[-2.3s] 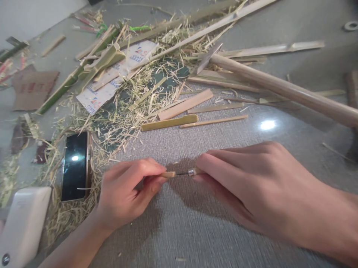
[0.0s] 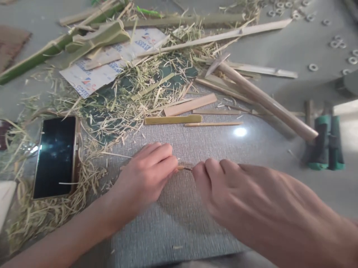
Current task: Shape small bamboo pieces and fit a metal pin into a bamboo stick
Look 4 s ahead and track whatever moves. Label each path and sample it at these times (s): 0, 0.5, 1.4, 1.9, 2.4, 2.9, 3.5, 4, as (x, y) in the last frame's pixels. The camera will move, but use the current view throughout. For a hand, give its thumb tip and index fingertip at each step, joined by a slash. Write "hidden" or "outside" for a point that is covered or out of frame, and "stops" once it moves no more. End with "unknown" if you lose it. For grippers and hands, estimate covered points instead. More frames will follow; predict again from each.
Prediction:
short flat bamboo piece: (179, 167) (179, 167) (178, 165) (171, 180) (173, 179) (176, 179) (177, 178) (177, 172)
small wood-handled carving chisel: (190, 170) (187, 168) (190, 162) (206, 173) (206, 178) (205, 179) (205, 178) (206, 174)
left hand: (176, 164)/(168, 180) (166, 163)/(166, 179) (176, 166)/(171, 172) (176, 181)/(171, 177) (179, 180)/(174, 176) (183, 180)/(176, 175) (181, 178)/(177, 174) (174, 169)/(179, 166)
right hand: (228, 185)/(217, 190) (222, 176)/(214, 187) (207, 162)/(208, 165) (208, 176)/(222, 186) (214, 184)/(223, 193) (214, 186)/(219, 191) (210, 182)/(223, 191) (212, 179)/(223, 188)

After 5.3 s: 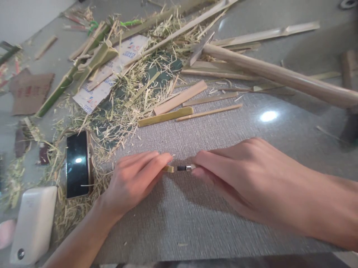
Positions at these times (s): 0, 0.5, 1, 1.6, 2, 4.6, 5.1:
short flat bamboo piece: (168, 169) (169, 168) (171, 168) (174, 171) (178, 173) hidden (166, 197)
small wood-handled carving chisel: (193, 167) (193, 167) (194, 169) (195, 172) (195, 175) (194, 193) (195, 188)
left hand: (165, 166)/(172, 162) (165, 166)/(173, 158) (165, 167)/(167, 167) (168, 168)/(164, 177) (172, 169)/(165, 180) unknown
right hand: (196, 171)/(214, 180) (196, 171)/(214, 181) (202, 171)/(219, 186) (205, 173)/(221, 192) (214, 184)/(214, 191) (203, 194)/(212, 212) unknown

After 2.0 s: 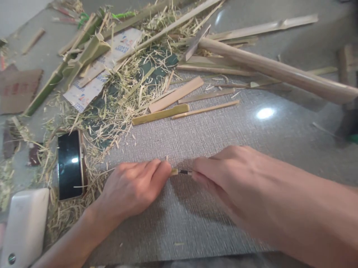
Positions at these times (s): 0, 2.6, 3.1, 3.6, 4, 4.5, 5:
short flat bamboo piece: (173, 172) hidden (160, 198) (163, 182) (164, 176) (160, 175) (160, 176)
small wood-handled carving chisel: (191, 173) (189, 193) (190, 187) (191, 182) (187, 175) stops
right hand: (210, 183)/(211, 190) (199, 194)/(208, 212) unknown

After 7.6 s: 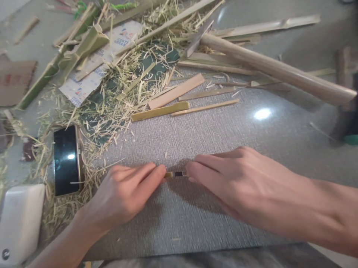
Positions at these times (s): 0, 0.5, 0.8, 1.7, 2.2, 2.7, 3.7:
short flat bamboo piece: (168, 175) (162, 158) (156, 152) (165, 165) (166, 172) stops
small wood-handled carving chisel: (186, 173) (182, 155) (175, 148) (186, 159) (191, 167) stops
left hand: (160, 177)/(162, 176) (152, 162)/(156, 157) (152, 153)/(154, 155) (147, 170)/(162, 159) (161, 175)/(146, 187) (163, 175)/(151, 188) (160, 177)/(150, 187)
right hand: (203, 178)/(206, 187) (191, 156)/(194, 159) (179, 149)/(185, 150) (195, 165)/(193, 162) (195, 174)/(206, 176) (199, 174)/(205, 179) (207, 172)/(208, 180)

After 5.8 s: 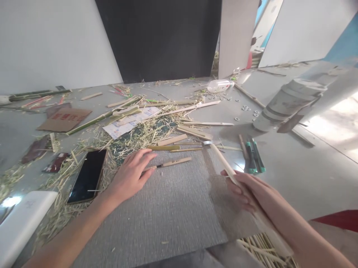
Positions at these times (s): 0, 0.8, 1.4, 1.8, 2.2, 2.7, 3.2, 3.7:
small wood-handled carving chisel: (176, 162) (176, 162) (176, 162) (176, 162) (176, 162) (176, 162) (176, 162) (179, 177)
wooden-handled hammer: (238, 184) (242, 202) (251, 203) (254, 207) (252, 202) (250, 194) (230, 167) (233, 170)
left hand: (153, 168)/(157, 158) (147, 192)/(142, 165) (147, 194)/(142, 167) (147, 194)/(139, 168) (145, 190)/(141, 168) (142, 172)/(140, 176) (146, 176)/(144, 182) (147, 177)/(145, 180)
right hand: (231, 172)/(221, 176) (244, 216)/(234, 197) (249, 214)/(241, 206) (244, 218)/(240, 216) (253, 215)/(250, 215) (247, 206)/(242, 196) (234, 174)/(232, 172) (195, 177)/(195, 169)

